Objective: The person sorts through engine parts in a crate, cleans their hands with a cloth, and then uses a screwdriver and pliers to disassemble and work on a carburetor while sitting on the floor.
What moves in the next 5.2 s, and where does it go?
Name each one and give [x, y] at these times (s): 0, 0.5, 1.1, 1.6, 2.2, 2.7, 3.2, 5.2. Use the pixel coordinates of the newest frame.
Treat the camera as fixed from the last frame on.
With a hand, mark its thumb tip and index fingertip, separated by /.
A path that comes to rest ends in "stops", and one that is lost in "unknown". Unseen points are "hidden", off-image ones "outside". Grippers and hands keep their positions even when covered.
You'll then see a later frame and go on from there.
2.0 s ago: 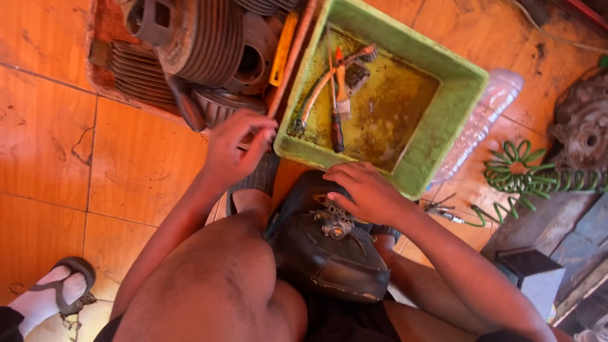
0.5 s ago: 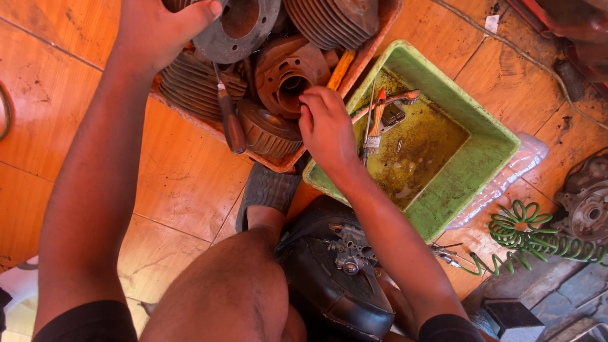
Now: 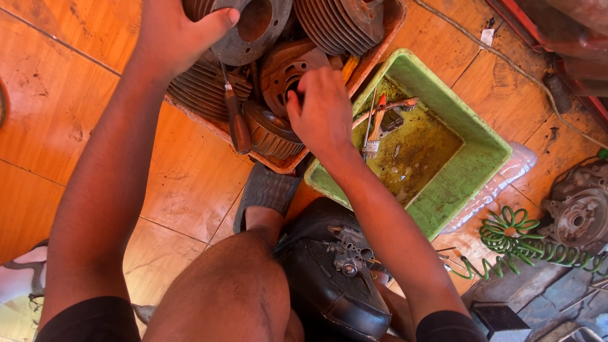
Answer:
large dark finned engine cylinder: hidden hidden [237, 24] [243, 30] [237, 9] [248, 14] [246, 6] [259, 20]
grey-brown finned cylinder with protruding sleeve: [340, 23] [340, 23] [340, 23] [340, 23] [340, 23] [339, 17] [338, 11] [372, 19]
right hand: [291, 97]/[301, 92] [285, 113]/[298, 61] [292, 116]/[300, 77] [289, 116]/[298, 71] [287, 102]/[303, 62] unknown

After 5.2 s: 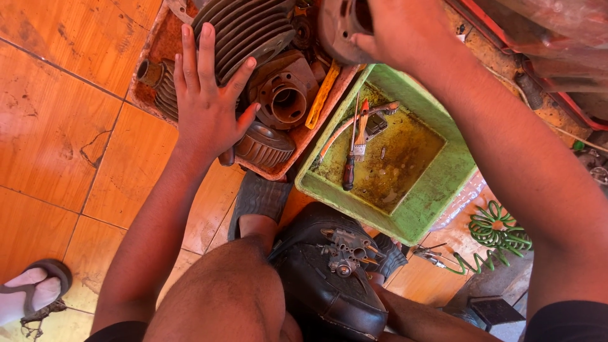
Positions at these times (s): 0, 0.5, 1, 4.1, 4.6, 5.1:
large dark finned engine cylinder: [242, 33] [242, 36] [264, 26] hidden [196, 62] [198, 62]
grey-brown finned cylinder with protruding sleeve: [350, 28] [352, 30] [355, 31] [313, 24] stops
left hand: [260, 95]/[254, 59] [244, 87]/[254, 58] [276, 49]/outside unknown

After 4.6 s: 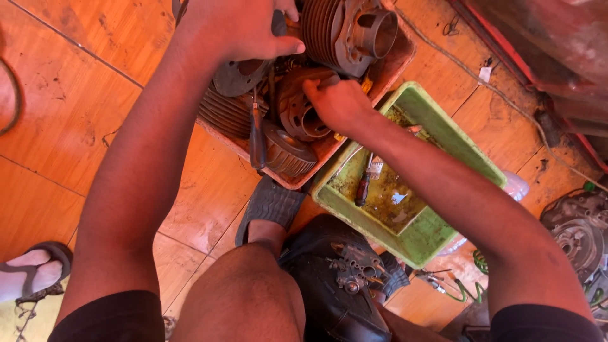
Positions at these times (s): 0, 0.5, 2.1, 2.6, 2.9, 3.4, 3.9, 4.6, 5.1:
large dark finned engine cylinder: [236, 68] [237, 68] [236, 48] stops
small rusty engine cylinder with ported flange: [304, 103] [305, 105] [312, 111] [318, 114] stops
right hand: [319, 100]/[317, 97] [326, 108]/[320, 88] [334, 116]/[341, 119] [336, 115]/[340, 118] [334, 116]/[338, 115] [339, 122]/[329, 105] [341, 121]/[326, 102] stops

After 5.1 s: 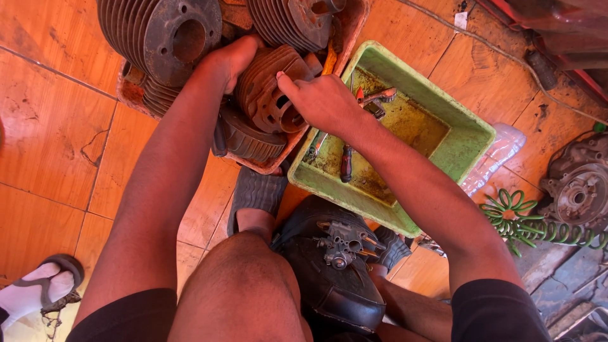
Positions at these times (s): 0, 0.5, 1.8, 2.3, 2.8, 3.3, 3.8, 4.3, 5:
small rusty engine cylinder with ported flange: [275, 90] [275, 92] [273, 90] [274, 92] [275, 91] [276, 100] [288, 134] [332, 89] [333, 91]
left hand: [263, 48]/[277, 69] [257, 50]/[272, 74] [260, 45]/[271, 59] [261, 46]/[277, 64] [281, 34]/[259, 44] [283, 32]/[251, 58] [281, 31]/[280, 63] [287, 35]/[257, 61] [287, 35]/[263, 67]
right hand: [303, 96]/[282, 77] [304, 96]/[282, 78] [303, 96]/[281, 78] [300, 96]/[282, 79] [297, 95]/[290, 91] [288, 107]/[279, 100] [322, 129]/[316, 138] [358, 82]/[358, 85] [348, 73]/[313, 59]

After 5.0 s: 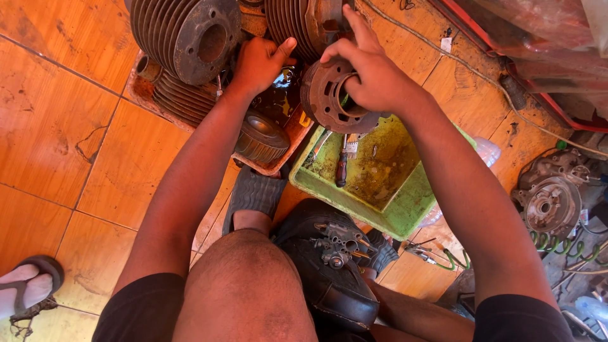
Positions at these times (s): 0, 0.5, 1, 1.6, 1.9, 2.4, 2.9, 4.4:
small rusty engine cylinder with ported flange: [341, 95] [343, 93] [344, 92] [344, 94] [342, 92] [345, 93] [343, 98] [280, 92]
left hand: [297, 42]/[273, 70] [297, 43]/[282, 72] [277, 71]/[282, 66] [271, 89]/[266, 92] [268, 97]/[261, 98] [279, 54]/[275, 53] [268, 48]/[272, 52] [261, 48]/[265, 53]
right hand: [356, 79]/[325, 64] [347, 83]/[327, 35] [347, 81]/[326, 44] [345, 82]/[325, 49] [346, 81]/[324, 49] [347, 81]/[323, 50] [363, 86]/[341, 52] [285, 132]/[295, 76]

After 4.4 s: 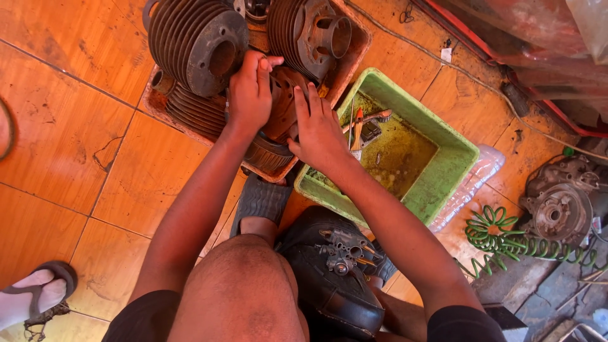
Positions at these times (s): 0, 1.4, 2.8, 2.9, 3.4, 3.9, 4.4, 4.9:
large dark finned engine cylinder: [199, 46] [253, 38] [280, 89] stops
small rusty engine cylinder with ported flange: [283, 103] [290, 108] [302, 127] stops
brown cloth rag: hidden hidden [393, 5] [515, 78] outside outside outside outside
left hand: [266, 62]/[269, 67] [278, 61]/[275, 56] [278, 61]/[288, 65] [288, 61]/[296, 66] outside outside outside outside
right hand: [288, 141]/[297, 88] [287, 137]/[294, 83] outside outside outside outside outside outside

